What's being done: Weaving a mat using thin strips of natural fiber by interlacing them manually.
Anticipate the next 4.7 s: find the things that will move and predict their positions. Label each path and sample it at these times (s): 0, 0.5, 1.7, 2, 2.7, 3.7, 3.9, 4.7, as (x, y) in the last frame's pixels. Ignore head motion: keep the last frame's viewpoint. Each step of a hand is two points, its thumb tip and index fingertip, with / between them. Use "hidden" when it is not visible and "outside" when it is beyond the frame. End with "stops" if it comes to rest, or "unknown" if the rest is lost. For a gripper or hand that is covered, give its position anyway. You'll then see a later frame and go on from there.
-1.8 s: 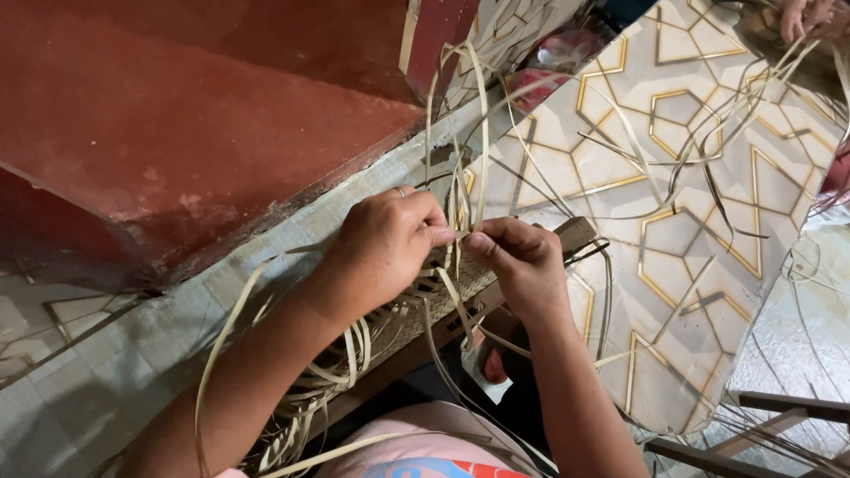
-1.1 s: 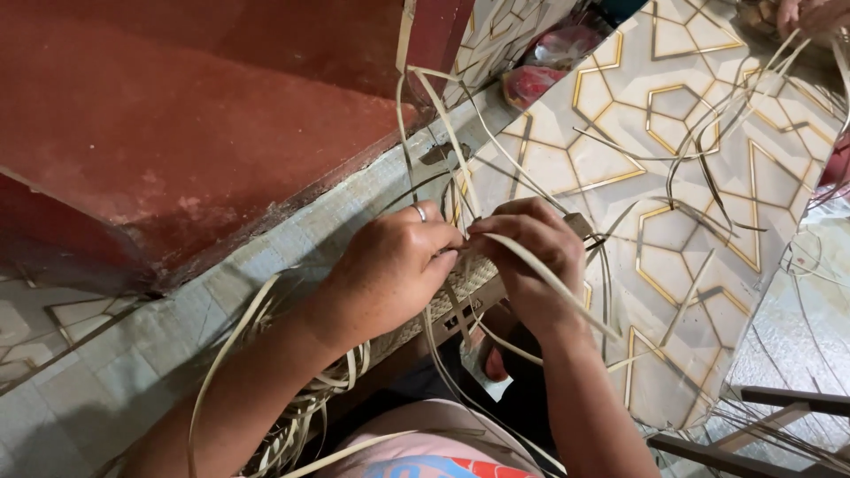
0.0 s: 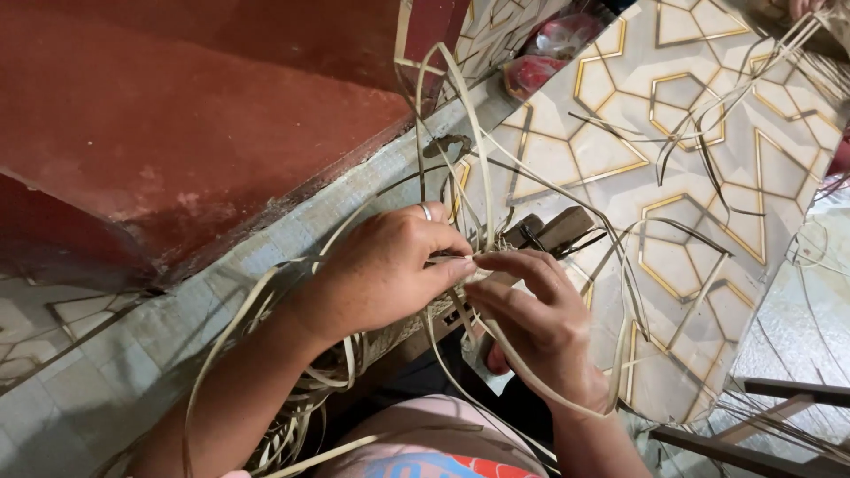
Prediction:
partly woven fiber mat with loose strips: (392, 335) (390, 338) (437, 300) (440, 294) (419, 310) (434, 306) (419, 315) (398, 298)
left hand: (470, 267)/(468, 259) (465, 259)/(455, 271) (468, 251)/(476, 236) (460, 239)/(472, 243) (466, 243)/(472, 242) (466, 227)/(460, 249) (465, 218)/(457, 245) (406, 138)/(423, 144)
right hand: (465, 301)/(469, 280) (470, 286)/(467, 299) (510, 235)/(523, 229) (486, 230)/(490, 214) (524, 239)/(512, 236) (546, 286)/(565, 236) (568, 426)/(577, 356) (474, 234)/(468, 229)

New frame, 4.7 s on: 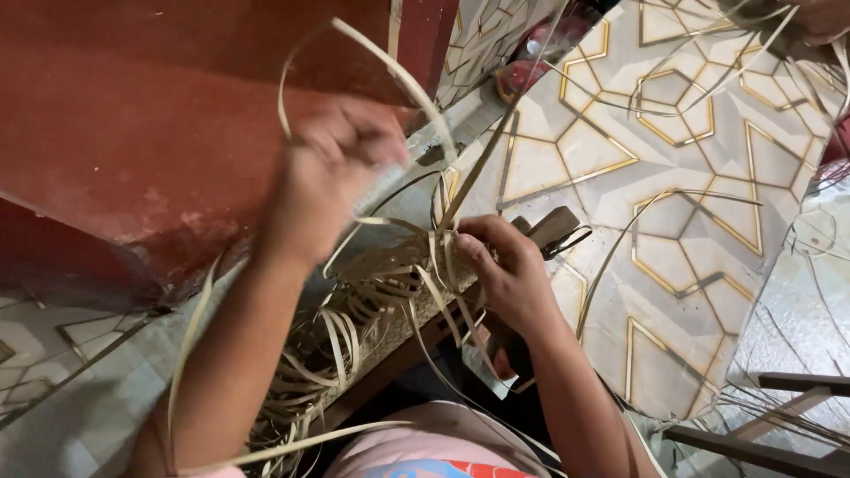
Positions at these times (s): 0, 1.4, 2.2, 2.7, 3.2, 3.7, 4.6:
partly woven fiber mat with loose strips: (385, 305) (384, 318) (397, 312) (387, 321) (380, 301) (382, 322) (383, 310)
left hand: (382, 151)/(398, 157) (472, 231)/(459, 214) (424, 207)/(424, 222) (445, 211)/(443, 235) (268, 130)/(312, 188) (459, 237)/(457, 228) (452, 248)/(447, 254)
right hand: (458, 240)/(455, 236) (451, 247)/(450, 243) (458, 243)/(457, 235) (464, 235)/(467, 239) (464, 228)/(462, 241) (461, 240)/(466, 238) (502, 150)/(524, 108)

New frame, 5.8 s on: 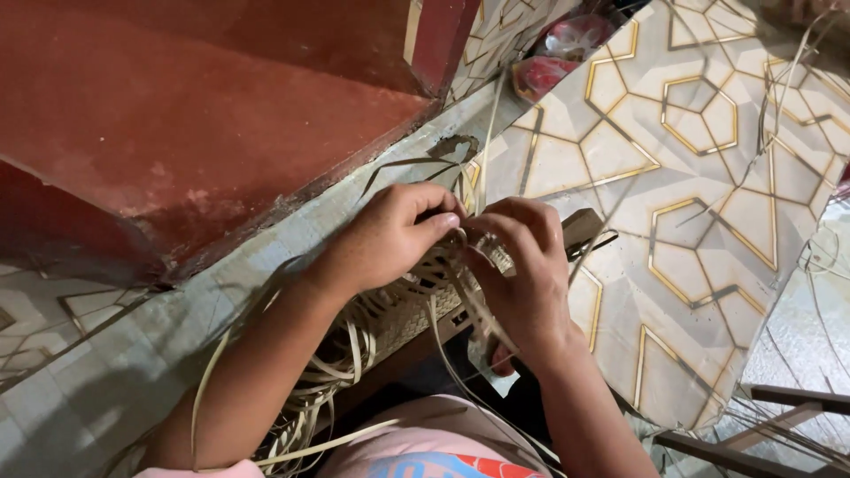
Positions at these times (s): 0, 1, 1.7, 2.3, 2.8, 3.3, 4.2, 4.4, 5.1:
partly woven fiber mat with loose strips: (396, 308) (410, 314) (421, 309) (421, 302) (407, 312) (392, 306) (387, 303) (391, 301) (387, 309)
left hand: (459, 219)/(466, 226) (473, 228)/(481, 232) (462, 210)/(463, 207) (457, 201)/(452, 220) (409, 270)/(426, 262) (405, 280)/(427, 258) outside/(225, 472) outside (369, 264)/(368, 206)
right hand: (460, 244)/(472, 216) (472, 266)/(487, 265) (772, 228)/(791, 161) (539, 251)/(551, 239) (496, 268)/(491, 251) (492, 256)/(493, 248) (496, 260)/(500, 260) (495, 263)/(502, 266) (486, 269)/(496, 255)

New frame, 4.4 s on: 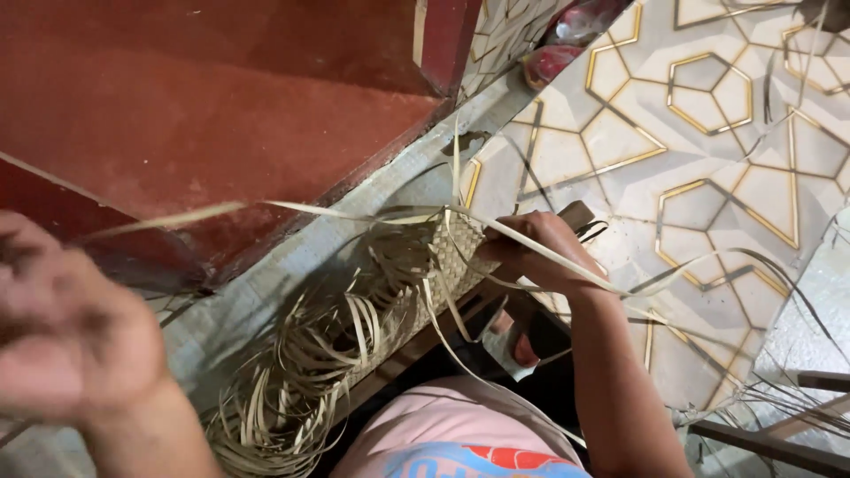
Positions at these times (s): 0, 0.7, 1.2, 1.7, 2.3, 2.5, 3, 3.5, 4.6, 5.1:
partly woven fiber mat with loose strips: (392, 295) (391, 303) (368, 317) (386, 304) (396, 297) (400, 297) (381, 307) (392, 291) (382, 313) (395, 273)
left hand: outside (362, 262)/(356, 213) (326, 232)/(335, 246) (436, 217)/(430, 187) (454, 197)/(445, 199) (472, 211)/(464, 207) (502, 163)/(484, 173) (451, 208)/(453, 211) (461, 197)/(456, 221) (281, 106)/(305, 117)
right hand: (486, 256)/(492, 259) (479, 262)/(489, 248) (521, 274)/(507, 248) (480, 235)/(474, 212) (454, 239)/(463, 231) (458, 238)/(462, 236) (474, 229)/(483, 245) (459, 244)/(469, 229) (484, 229)/(486, 231) (482, 216)/(483, 219)

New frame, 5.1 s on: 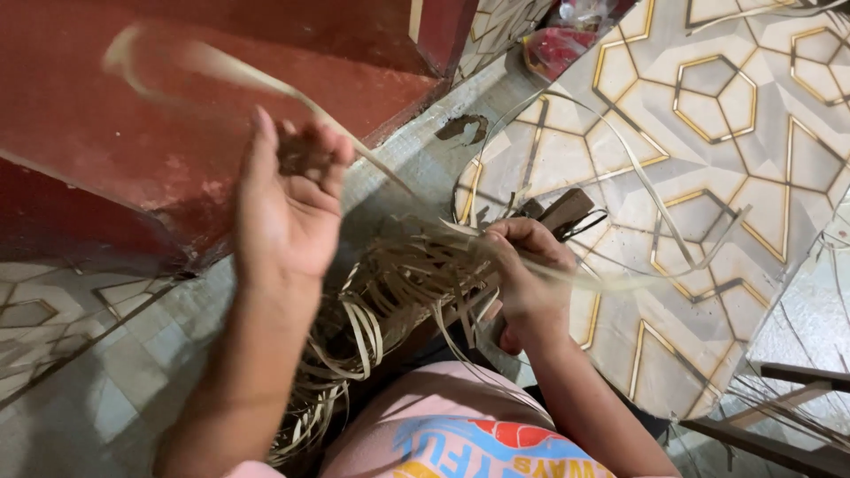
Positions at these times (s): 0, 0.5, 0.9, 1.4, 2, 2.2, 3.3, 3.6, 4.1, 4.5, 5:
partly woven fiber mat with loose strips: (396, 292) (402, 315) (411, 303) (407, 303) (407, 293) (410, 288) (405, 291) (411, 288) (411, 280) (423, 280) (421, 279)
left hand: (280, 123)/(307, 137) (478, 243)/(467, 237) (455, 226)/(462, 221) (456, 218)/(458, 228) (438, 206)/(429, 219) (437, 206)/(431, 210) (425, 212)/(427, 221) (421, 211)/(432, 212) (428, 215)/(421, 210) (426, 209)/(425, 211) (430, 209)/(436, 209)
right hand: (488, 237)/(488, 239) (473, 236)/(480, 230) (472, 236)/(484, 223) (454, 263)/(474, 211) (560, 57)/(548, 64) (475, 181)/(477, 174) (430, 215)/(435, 209) (427, 210)/(441, 206) (429, 211)/(435, 206) (496, 209)/(485, 207) (480, 227)/(478, 207)

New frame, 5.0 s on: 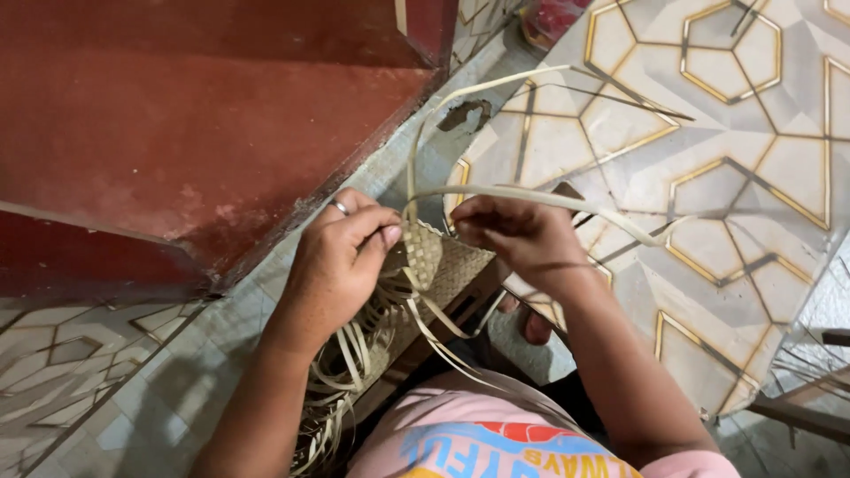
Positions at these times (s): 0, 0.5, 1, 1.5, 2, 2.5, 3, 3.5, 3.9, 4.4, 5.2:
partly woven fiber mat with loose strips: (398, 299) (378, 316) (377, 320) (388, 312) (378, 306) (372, 311) (386, 297) (380, 311) (388, 305) (391, 314) (373, 349)
left hand: (396, 228)/(403, 227) (402, 236)/(405, 234) (395, 221)/(402, 224) (401, 230)/(395, 236) (394, 225)/(392, 233) (400, 227)/(391, 234) (401, 223)/(398, 228) (399, 235)/(401, 244) (415, 240)/(426, 224) (425, 248)/(444, 246) (411, 208)/(422, 212)
right hand: (459, 235)/(456, 214) (398, 228)/(400, 217) (399, 217)/(397, 200) (391, 218)/(390, 209) (389, 210)/(391, 201) (406, 193)/(400, 176) (392, 209)/(407, 189) (404, 250)/(407, 237) (438, 247)/(439, 219) (438, 173)/(440, 158) (434, 302)/(423, 292)

